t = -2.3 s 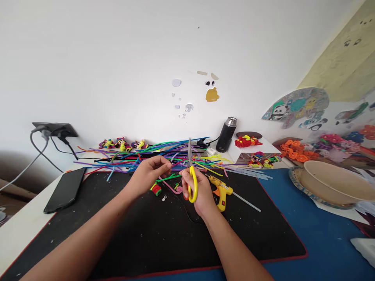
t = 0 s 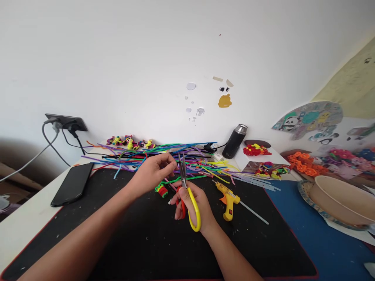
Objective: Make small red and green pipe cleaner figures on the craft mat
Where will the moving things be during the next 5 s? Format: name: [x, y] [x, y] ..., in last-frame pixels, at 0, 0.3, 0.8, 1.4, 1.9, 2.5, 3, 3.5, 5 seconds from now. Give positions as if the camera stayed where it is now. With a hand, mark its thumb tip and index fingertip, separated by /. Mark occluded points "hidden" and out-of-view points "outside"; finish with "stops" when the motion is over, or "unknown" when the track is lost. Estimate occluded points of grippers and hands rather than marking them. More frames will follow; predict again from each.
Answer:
scissors with yellow and red handles: [186, 190] [184, 192] [185, 192] [185, 192] [185, 191] [185, 191] [187, 190] [187, 190] [204, 180]
small black pipe cleaner piece: [178, 165] [177, 163] [179, 166] [180, 166] [180, 164] [179, 164] [181, 166] [182, 168] [191, 176]
left hand: [178, 164]/[174, 170] [179, 165]/[175, 170] [182, 167]/[176, 172] [184, 167]/[177, 172] [182, 166]/[176, 172] [182, 165]/[177, 171] [182, 166]/[178, 171] [183, 166]/[179, 172] [195, 173]/[187, 180]
right hand: [179, 185]/[172, 186] [175, 189]/[171, 188] [173, 191]/[172, 188] [173, 192]/[174, 189] [174, 191]/[174, 189] [175, 188]/[176, 192] [175, 188]/[178, 193] [176, 187]/[178, 193] [197, 174]/[194, 178]

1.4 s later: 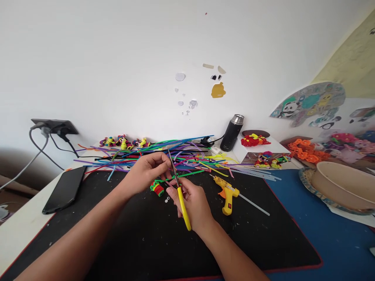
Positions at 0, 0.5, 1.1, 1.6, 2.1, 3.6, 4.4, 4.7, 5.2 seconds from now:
scissors with yellow and red handles: [179, 190] [180, 189] [180, 188] [182, 187] [182, 187] [199, 176] [209, 172] stops
small black pipe cleaner piece: [171, 163] [171, 161] [170, 161] [173, 163] [174, 165] [184, 172] hidden hidden hidden
left hand: [175, 164]/[169, 170] [173, 163]/[169, 169] [173, 162]/[169, 169] [174, 162]/[171, 169] [175, 163]/[172, 169] [188, 169]/[180, 177] [197, 140]/[194, 145] [196, 137]/[197, 138] [194, 138]/[195, 139]
right hand: [166, 191]/[168, 187] [167, 189]/[169, 187] [169, 186]/[171, 190] [169, 186]/[173, 191] [170, 185]/[173, 191] [190, 170]/[188, 174] [203, 163]/[200, 169] [202, 163]/[200, 170] [199, 164]/[197, 172]

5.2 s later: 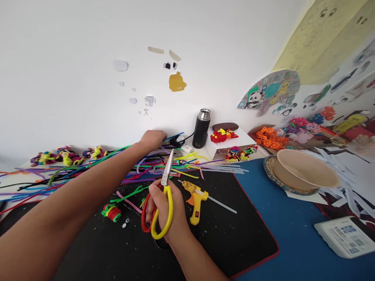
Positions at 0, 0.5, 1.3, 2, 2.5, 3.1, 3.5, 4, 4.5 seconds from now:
scissors with yellow and red handles: [163, 190] [161, 191] [163, 190] [150, 201] [144, 205] [139, 209] [139, 210] [137, 211] [126, 218]
small black pipe cleaner piece: hidden hidden hidden hidden hidden [117, 218] [121, 218] [120, 217] [103, 213]
left hand: [161, 140]/[164, 140] [161, 142]/[163, 144] [160, 136]/[161, 137] [112, 251]/[116, 253] [109, 247]/[120, 245] [115, 220]/[118, 224] [118, 220]/[122, 215] [118, 219]/[119, 223] [101, 212]/[103, 215]
right hand: [150, 184]/[152, 190] [147, 187]/[150, 192] [151, 185]/[154, 189] [136, 197]/[142, 201] [129, 206]/[136, 208] [121, 212]/[130, 213] [122, 211]/[129, 213] [118, 214]/[128, 214] [107, 222]/[115, 215]

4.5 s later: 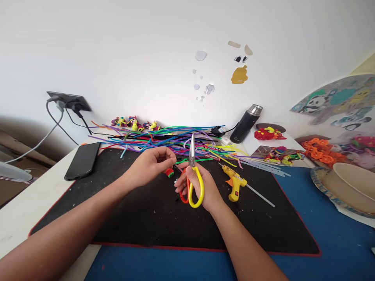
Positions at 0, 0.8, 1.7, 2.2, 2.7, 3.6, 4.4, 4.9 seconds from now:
scissors with yellow and red handles: [192, 169] [189, 171] [202, 210] [194, 207] [190, 204] stops
left hand: [178, 159]/[174, 164] [169, 202]/[169, 205] [170, 200]/[169, 204] [170, 200]/[169, 205] [170, 200]/[169, 204] [171, 201]/[173, 202] stops
right hand: [186, 164]/[179, 168] [187, 163]/[178, 170] [191, 203]/[189, 209] [182, 203]/[179, 199] [178, 202]/[176, 198] [179, 203]/[176, 201] stops

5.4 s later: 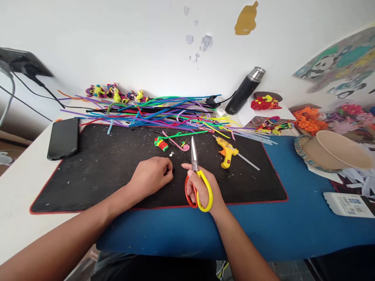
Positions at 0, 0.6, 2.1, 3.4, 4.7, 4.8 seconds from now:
scissors with yellow and red handles: [196, 173] [197, 176] [186, 173] [190, 173] [183, 177] [180, 177]
small black pipe cleaner piece: hidden [169, 163] [179, 141] [181, 143] [173, 152] [170, 154]
left hand: [169, 170]/[168, 173] [169, 165]/[167, 167] [177, 143]/[177, 146] [180, 146]/[178, 149] [168, 154]/[167, 157] [166, 155]/[164, 159]
right hand: [188, 169]/[182, 165] [188, 172]/[180, 168] [175, 168]/[172, 173] [178, 169]/[179, 176] [169, 175]/[175, 185] [167, 174]/[172, 186]

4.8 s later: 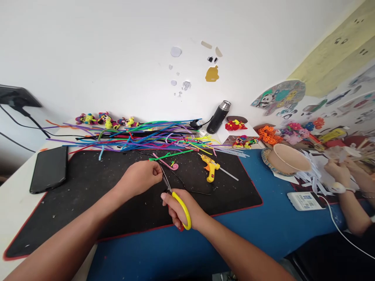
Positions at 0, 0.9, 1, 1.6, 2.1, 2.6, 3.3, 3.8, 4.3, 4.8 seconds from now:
scissors with yellow and red handles: [172, 194] [170, 197] [170, 197] [182, 188] [190, 167] [183, 172] [183, 172] [182, 174] [184, 173] [192, 168]
left hand: [158, 176]/[157, 179] [159, 178]/[159, 182] [158, 178]/[158, 181] [149, 157]/[145, 161] [160, 142]/[156, 146] [177, 121]/[176, 123] [174, 126]/[171, 127] [179, 146]/[177, 147] [168, 144]/[169, 146] [159, 184]/[161, 186]
right hand: [161, 193]/[165, 204] [161, 201]/[165, 207] [160, 201]/[164, 206] [175, 182]/[171, 194] [184, 166]/[187, 167] [182, 175]/[183, 170] [182, 175]/[183, 169] [181, 177]/[182, 172] [182, 176]/[183, 170] [187, 171]/[189, 166]

